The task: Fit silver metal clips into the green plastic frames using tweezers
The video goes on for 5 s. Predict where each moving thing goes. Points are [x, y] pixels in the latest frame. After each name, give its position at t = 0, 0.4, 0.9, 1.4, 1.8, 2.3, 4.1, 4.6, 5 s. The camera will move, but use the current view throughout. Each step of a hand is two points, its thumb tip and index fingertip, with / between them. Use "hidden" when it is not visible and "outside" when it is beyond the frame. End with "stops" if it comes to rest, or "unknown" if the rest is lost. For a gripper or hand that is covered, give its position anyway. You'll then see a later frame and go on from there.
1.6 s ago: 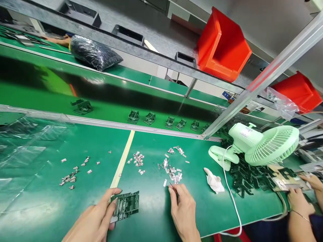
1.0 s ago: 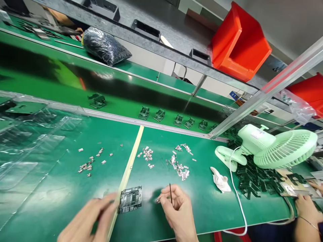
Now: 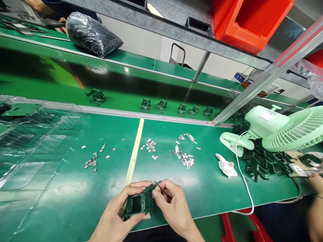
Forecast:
green plastic frame: [139, 203] [138, 211] [137, 207] [136, 198] [134, 195] [140, 193] [150, 188] [150, 188] [152, 197]
thin dark tweezers: [162, 190] [162, 190] [156, 202] [153, 199] [162, 166] [162, 163] hidden [148, 236] [164, 195]
silver metal clip: [151, 212] [151, 208] [151, 204] [149, 201] hidden hidden hidden hidden hidden
small silver metal clip: hidden hidden hidden hidden hidden hidden [129, 186] [146, 203] [156, 192]
left hand: [147, 211]/[144, 195] [149, 216]/[147, 197] [142, 216]/[136, 195] [140, 204]/[138, 188] [145, 192]/[136, 186] [150, 199]/[142, 172] [128, 179]/[129, 190] [143, 199]/[144, 205] [151, 193]/[154, 174]
right hand: [155, 191]/[158, 199] [151, 197]/[157, 200] [159, 205]/[149, 208] [160, 208]/[149, 197] [163, 166]/[160, 167] [160, 165]/[160, 169] unknown

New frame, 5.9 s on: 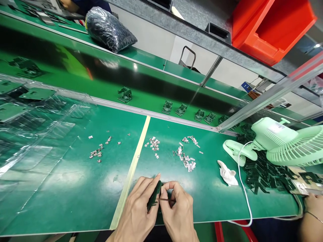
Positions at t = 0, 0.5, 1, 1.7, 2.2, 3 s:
green plastic frame: [155, 195] [158, 199] [161, 219] [158, 231] [161, 232] [158, 234]
thin dark tweezers: [167, 200] [170, 198] [169, 225] [164, 231] stops
left hand: [155, 192]/[164, 173] [157, 198]/[169, 174] [147, 214]/[169, 208] [145, 227]/[167, 221] outside/[170, 219] [150, 232]/[164, 222]
right hand: [163, 189]/[162, 195] [165, 194]/[167, 199] [173, 226]/[166, 230] [165, 235]/[154, 234] [164, 232]/[153, 240] [164, 237]/[154, 240]

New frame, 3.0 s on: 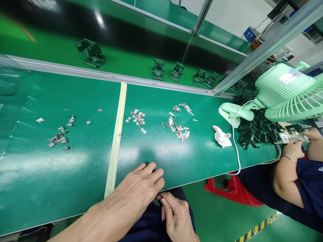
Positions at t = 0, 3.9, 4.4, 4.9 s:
green plastic frame: [156, 200] [126, 39] stops
thin dark tweezers: [160, 196] [164, 143] [160, 160] [155, 190]
silver metal clip: hidden [159, 140] [154, 164] [146, 206]
right hand: [163, 199]/[154, 202] [162, 144]/[160, 143] unknown

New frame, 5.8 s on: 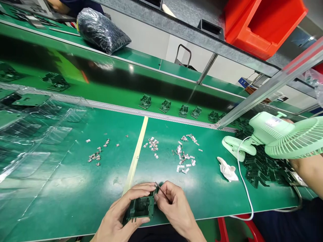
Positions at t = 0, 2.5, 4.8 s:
green plastic frame: [141, 207] [138, 186] [138, 186]
thin dark tweezers: [162, 191] hidden [163, 224]
small silver metal clip: hidden [141, 231] [152, 203]
left hand: [147, 212]/[150, 195] [139, 214]/[136, 204] unknown
right hand: [153, 195]/[162, 200] [139, 220]/[146, 223] [158, 202]/[156, 208]

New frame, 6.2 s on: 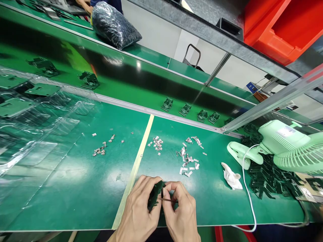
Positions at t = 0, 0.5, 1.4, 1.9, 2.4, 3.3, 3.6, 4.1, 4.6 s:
green plastic frame: [155, 195] [156, 197] [159, 184] [162, 163] [153, 155] [142, 183] [141, 187] [149, 195] [153, 199]
thin dark tweezers: [168, 200] [171, 197] [177, 183] [172, 185] [168, 184] [163, 186] [161, 187] [164, 188] [164, 191]
left hand: [157, 190]/[164, 184] [157, 193]/[168, 175] [159, 180]/[164, 168] [167, 172]/[163, 160] [163, 163]/[154, 149] [149, 191]/[143, 166] [153, 206]/[143, 167] [156, 200]/[154, 171] [148, 202]/[157, 175]
right hand: [168, 190]/[165, 195] [167, 194]/[166, 199] [174, 184]/[172, 184] [172, 184]/[168, 187] [170, 184]/[165, 184] [163, 187]/[160, 183] [165, 187]/[161, 187] [165, 188]/[164, 196] [163, 191]/[161, 199]

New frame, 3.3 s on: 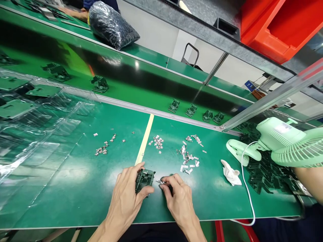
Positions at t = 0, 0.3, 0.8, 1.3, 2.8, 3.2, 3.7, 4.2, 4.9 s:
green plastic frame: [145, 181] [143, 185] [152, 192] [156, 196] [158, 200] [159, 202] [159, 202] [156, 202] [162, 225]
thin dark tweezers: [165, 184] [163, 184] [166, 184] [166, 188] [167, 191] [167, 191] [168, 193] [174, 193] [166, 226]
left hand: [151, 188]/[145, 164] [156, 202]/[145, 165] [158, 197]/[156, 169] [150, 199]/[159, 173] [147, 207]/[161, 176] [147, 207]/[163, 177] [146, 209]/[162, 178] [145, 209]/[163, 178] [150, 221]/[164, 221]
right hand: [164, 184]/[161, 181] [167, 184]/[163, 185] [167, 185]/[166, 193] [165, 188]/[163, 196] [168, 192]/[164, 197] [169, 193]/[166, 197] [169, 195]/[166, 195] [163, 191]/[165, 198] [168, 231]/[159, 241]

